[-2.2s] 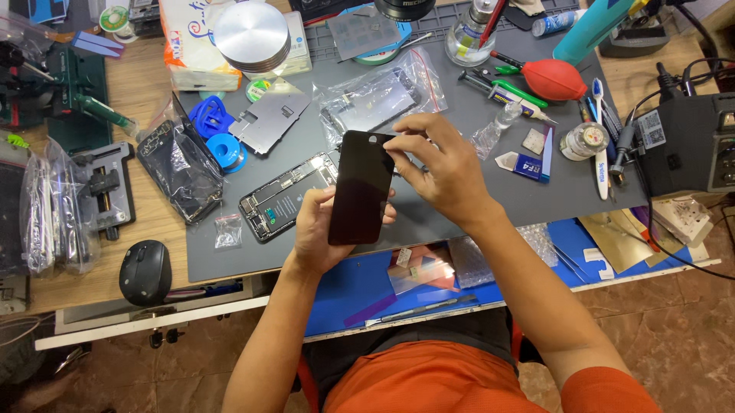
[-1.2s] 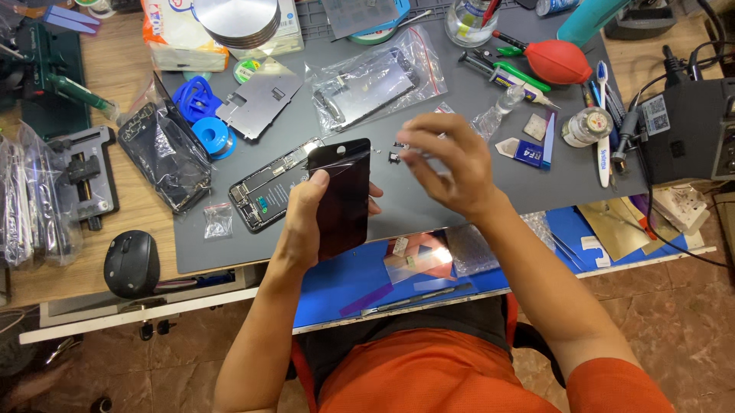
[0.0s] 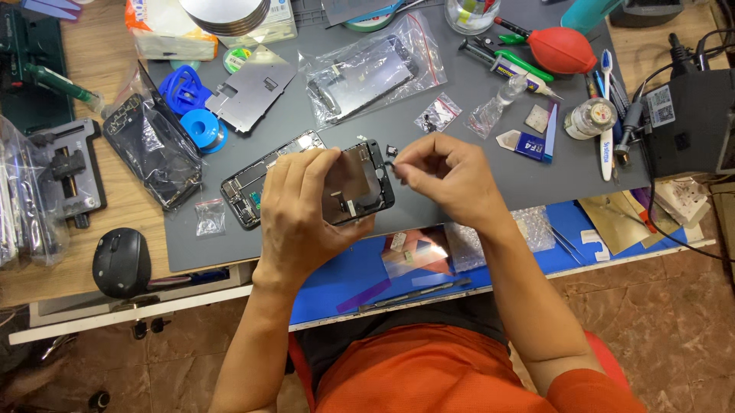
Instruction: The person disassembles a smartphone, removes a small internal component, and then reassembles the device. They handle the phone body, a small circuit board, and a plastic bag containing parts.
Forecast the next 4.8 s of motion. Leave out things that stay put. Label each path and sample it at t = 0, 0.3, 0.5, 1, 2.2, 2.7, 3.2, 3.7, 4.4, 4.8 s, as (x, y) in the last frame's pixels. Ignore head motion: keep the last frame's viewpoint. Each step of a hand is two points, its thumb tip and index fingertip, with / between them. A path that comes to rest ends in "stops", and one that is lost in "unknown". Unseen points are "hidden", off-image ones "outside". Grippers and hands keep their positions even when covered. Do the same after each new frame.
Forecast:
black phone screen assembly: (348, 184) (356, 187) (355, 188) (358, 190) (362, 190) (362, 188) (362, 181) (365, 182) (365, 185) (368, 188)
small home button with flex cable: (387, 165) (393, 177) (402, 173) (397, 191) hidden hidden hidden hidden hidden hidden
left hand: (384, 202)/(336, 150) (388, 209)/(344, 153) (388, 207)/(344, 152) (390, 210)/(349, 154) (388, 218)/(356, 158) (386, 212)/(354, 158) (381, 203)/(350, 151) (386, 202)/(353, 153) (379, 204)/(357, 155) (389, 206)/(361, 161)
right hand: (399, 169)/(401, 159) (402, 182)/(406, 176) (410, 179)/(411, 172) (404, 192)/(403, 185) (405, 188)/(402, 183) (407, 187)/(399, 183) (405, 182)/(393, 170) (407, 188)/(396, 175) (404, 184)/(395, 178) (414, 186)/(402, 176)

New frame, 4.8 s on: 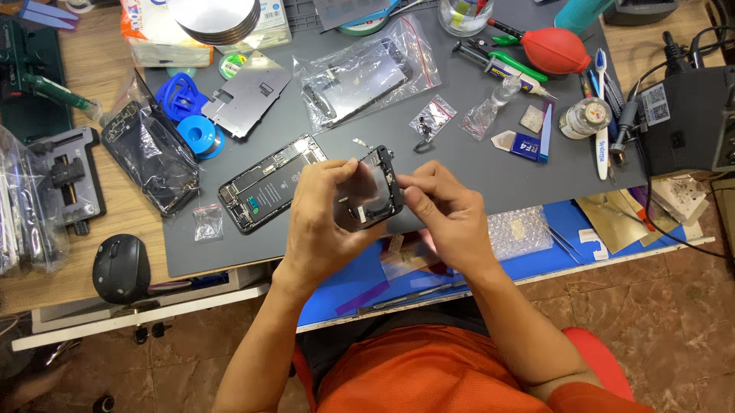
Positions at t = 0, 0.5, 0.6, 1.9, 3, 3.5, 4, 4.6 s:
black phone screen assembly: (363, 192) (376, 224) (378, 225) (379, 236) (378, 237) (377, 211) (365, 205) (371, 209)
left hand: (384, 210)/(355, 166) (375, 223)/(397, 211) (365, 205)/(401, 209) (393, 230)/(412, 228) (399, 229)/(396, 247) (391, 232)/(362, 183) (380, 227)/(358, 174) (390, 232)/(375, 179)
right hand: (408, 189)/(397, 179) (392, 207)/(383, 177) (389, 204)/(380, 177) (402, 186)/(398, 171) (406, 196)/(405, 193) (409, 192)/(414, 182) (413, 185)/(405, 184) (414, 187)/(413, 187)

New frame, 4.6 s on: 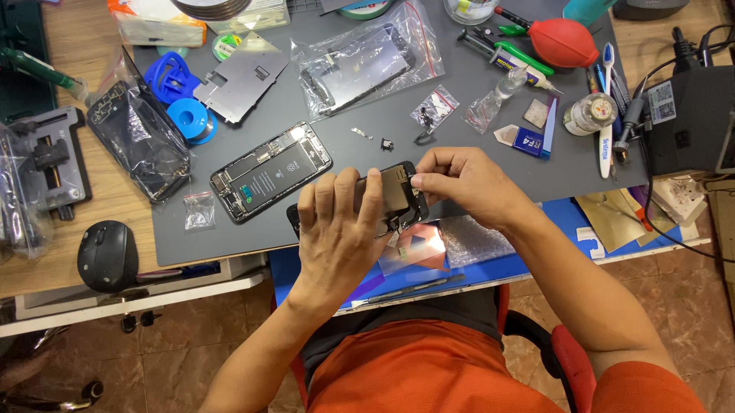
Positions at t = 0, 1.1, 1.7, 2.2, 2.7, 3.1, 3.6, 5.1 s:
black phone screen assembly: (370, 201) (371, 200) (370, 201) (368, 197) (364, 193) (359, 187) (363, 191) (347, 136)
left hand: (388, 225)/(376, 169) (378, 225)/(367, 173) (378, 225)/(367, 173) (373, 225)/(361, 170) (372, 218)/(357, 165) (356, 211)/(345, 159) (368, 217)/(357, 162) (297, 163)/(320, 129)
right hand: (415, 180)/(413, 179) (407, 174)/(403, 172) (405, 174)/(404, 170) (411, 184)/(405, 150) (406, 187)/(397, 183) (426, 168)/(404, 156) (407, 178)/(397, 175) (420, 153)/(410, 153)

